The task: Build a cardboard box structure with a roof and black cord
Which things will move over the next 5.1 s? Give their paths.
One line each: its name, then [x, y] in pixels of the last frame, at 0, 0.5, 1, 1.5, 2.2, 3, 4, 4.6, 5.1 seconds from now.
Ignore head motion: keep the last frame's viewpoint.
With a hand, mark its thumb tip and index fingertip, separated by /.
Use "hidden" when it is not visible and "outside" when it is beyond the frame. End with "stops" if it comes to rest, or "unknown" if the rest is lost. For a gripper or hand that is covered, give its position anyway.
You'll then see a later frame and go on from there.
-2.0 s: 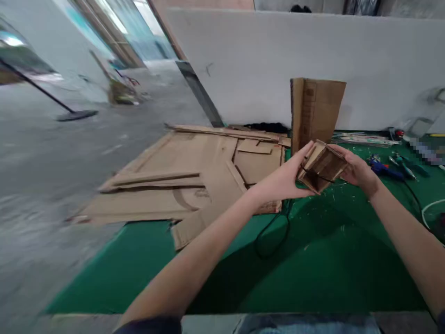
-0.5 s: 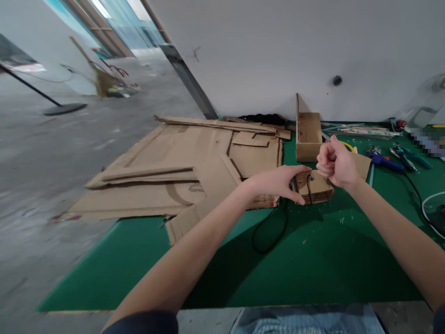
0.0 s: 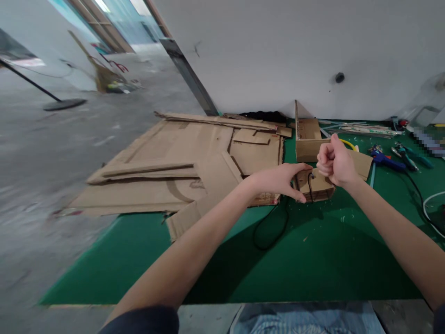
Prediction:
right hand: [332, 130]/[327, 163] [312, 154]/[322, 173] [329, 141]/[335, 165] [340, 129]/[342, 159] [335, 136]/[336, 166] [332, 140]/[334, 167] [338, 140]/[343, 160] [310, 157]/[317, 176] [325, 147]/[334, 164]

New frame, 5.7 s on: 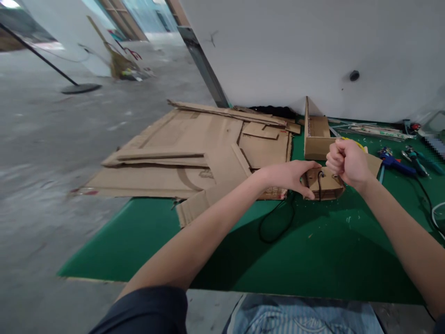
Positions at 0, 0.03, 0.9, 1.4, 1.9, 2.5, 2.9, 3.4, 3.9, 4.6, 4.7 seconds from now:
small cardboard box: [324, 183] [324, 183] [325, 183] [326, 156] [325, 174] stops
left hand: [316, 200]/[321, 168] [316, 200]/[321, 168] [317, 199]/[322, 169] [320, 176]/[323, 141] [318, 189]/[326, 159] [317, 190]/[321, 168] [317, 188]/[324, 162] stops
right hand: [333, 141]/[345, 160] [335, 140]/[347, 159] [339, 145]/[345, 165] [373, 118]/[367, 135] [383, 109]/[362, 146] [327, 152]/[324, 168] [326, 154]/[323, 162] [329, 149]/[323, 163] [337, 162]/[334, 161] [335, 161]/[334, 165] [335, 162]/[333, 165]

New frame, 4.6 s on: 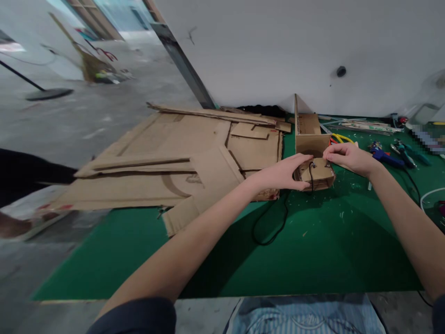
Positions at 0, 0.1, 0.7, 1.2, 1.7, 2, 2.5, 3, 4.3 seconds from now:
small cardboard box: [315, 173] [315, 174] [315, 174] [315, 173] [322, 161] [320, 165] [312, 150] [315, 162] [317, 174]
thin metal poking tool: [327, 162] [327, 163] [327, 163] hidden hidden hidden hidden [325, 151] [345, 134]
left hand: [309, 186]/[314, 157] [308, 186]/[314, 156] [309, 186]/[315, 158] [310, 188]/[315, 157] [326, 188]/[315, 153] [326, 187]/[315, 155] [309, 160]/[299, 139] [315, 181]/[309, 153] [313, 191]/[324, 161]
right hand: [325, 158]/[325, 161] [325, 158]/[324, 162] [326, 160]/[327, 163] [323, 153]/[322, 159] [323, 138]/[316, 145] [322, 146]/[315, 149] [338, 131]/[323, 131] [327, 153]/[320, 152] [358, 118]/[359, 124]

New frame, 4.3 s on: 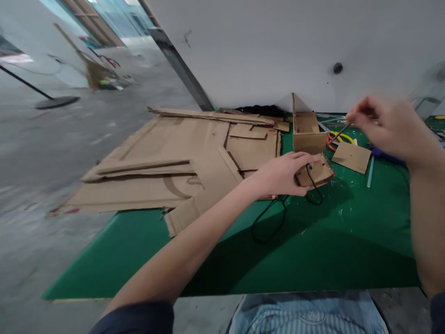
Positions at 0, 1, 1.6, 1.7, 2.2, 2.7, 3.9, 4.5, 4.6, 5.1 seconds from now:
small cardboard box: [314, 173] [309, 186] [302, 188] [304, 185] [312, 185] stops
left hand: [311, 190]/[321, 159] [309, 167]/[314, 168] [292, 192]/[305, 155] [301, 204]/[310, 160] [315, 213]/[313, 165] [307, 209]/[309, 177] stops
right hand: [352, 115]/[354, 122] [323, 178]/[317, 166] [313, 184]/[305, 172] [316, 177]/[311, 171] [359, 108]/[349, 150] [334, 129]/[335, 163] [309, 152]/[322, 171] [334, 137]/[340, 158] [331, 138]/[337, 159] [324, 140]/[333, 161]

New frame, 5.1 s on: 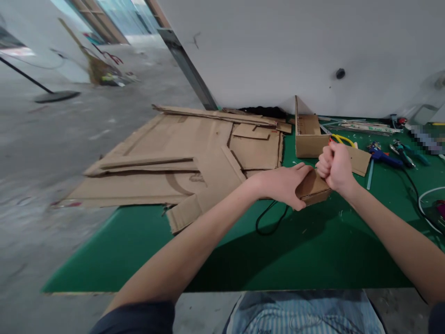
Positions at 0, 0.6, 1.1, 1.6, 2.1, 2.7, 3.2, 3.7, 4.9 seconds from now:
small cardboard box: [311, 187] [311, 188] [309, 188] [311, 189] [312, 189] [312, 189] [312, 172] [308, 144] [326, 119]
thin metal poking tool: hidden hidden hidden hidden hidden hidden [355, 144] [400, 240] [400, 240]
left hand: [307, 209]/[311, 176] [311, 207]/[310, 180] [311, 204]/[312, 179] [314, 208]/[314, 177] [312, 206]/[314, 177] [310, 206]/[314, 176] [304, 192]/[316, 151] [294, 164]/[309, 125] [281, 120]/[279, 127]
right hand: [326, 141]/[334, 162] [323, 143]/[332, 164] [311, 159]/[320, 176] [321, 143]/[332, 162] [318, 147]/[330, 165] [317, 151]/[322, 172] [405, 79]/[386, 125] [337, 168]/[339, 167] [338, 129]/[343, 104]

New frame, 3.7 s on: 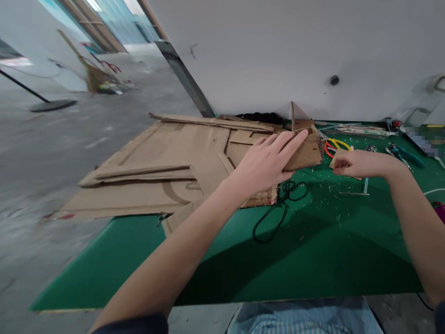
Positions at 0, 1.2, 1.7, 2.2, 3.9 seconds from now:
small cardboard box: [303, 150] [320, 125] [342, 104] [332, 158] [318, 143]
tall open cardboard structure: [302, 121] [302, 121] [302, 112] [302, 105] [313, 104]
black cord: [280, 209] [280, 209] [280, 209] [280, 209] [286, 198]
left hand: [290, 170]/[303, 132] [277, 126]/[276, 133] unknown
right hand: [333, 173]/[336, 172] [332, 135]/[337, 110] [370, 111]/[358, 104] [348, 158]/[333, 130] [336, 157]/[332, 119]

